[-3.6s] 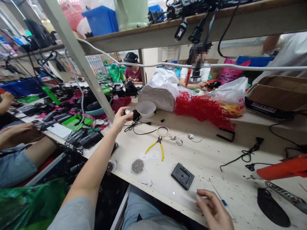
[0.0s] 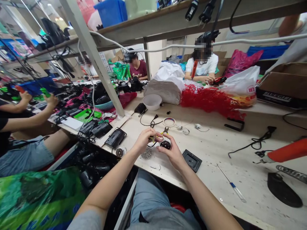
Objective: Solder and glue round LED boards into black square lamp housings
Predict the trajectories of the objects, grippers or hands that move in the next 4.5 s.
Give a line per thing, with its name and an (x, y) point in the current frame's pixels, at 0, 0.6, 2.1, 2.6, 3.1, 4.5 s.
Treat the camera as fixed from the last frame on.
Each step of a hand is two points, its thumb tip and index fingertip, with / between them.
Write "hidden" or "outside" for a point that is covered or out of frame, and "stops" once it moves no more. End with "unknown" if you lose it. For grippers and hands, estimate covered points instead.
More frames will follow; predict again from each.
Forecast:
round black and white module: (166, 145) (196, 159) (196, 158) (193, 162) stops
small green circuit board with black power cord: (153, 138) (173, 155) (174, 168) (173, 165) (174, 168) (177, 163)
left hand: (157, 133)/(155, 135) (177, 157)/(175, 159) (172, 171)/(177, 167) (167, 162)/(171, 164) (168, 164)/(172, 165) (177, 167)/(173, 156)
right hand: (158, 146)/(162, 134) (191, 165)/(190, 151) (194, 166)/(191, 152) (193, 171)/(188, 155) (177, 172)/(175, 168) (182, 171)/(180, 172)

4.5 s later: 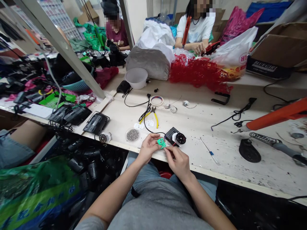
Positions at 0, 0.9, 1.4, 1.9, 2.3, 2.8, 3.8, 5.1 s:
left hand: (163, 146)/(159, 136) (163, 146)/(159, 136) (163, 146)/(160, 137) (164, 146)/(160, 137) (163, 146)/(160, 138) (164, 146)/(160, 138) (182, 163)/(188, 162) (142, 129)/(147, 129)
right hand: (167, 149)/(165, 150) (167, 149)/(164, 151) (167, 149)/(164, 150) (168, 150)/(166, 151) (168, 152)/(167, 154) (172, 153)/(169, 154) (187, 166)/(180, 160) (178, 147)/(185, 132)

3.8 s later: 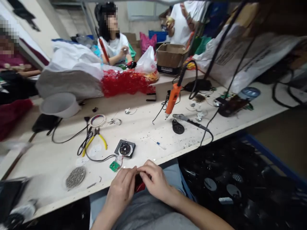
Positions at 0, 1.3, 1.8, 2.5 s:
left hand: (133, 173)/(139, 168) (88, 163)/(96, 158) (86, 147)/(90, 150) (90, 150)/(96, 149)
right hand: (142, 172)/(134, 171) (130, 158)/(131, 141) (124, 158)/(125, 143) (123, 159)/(128, 144)

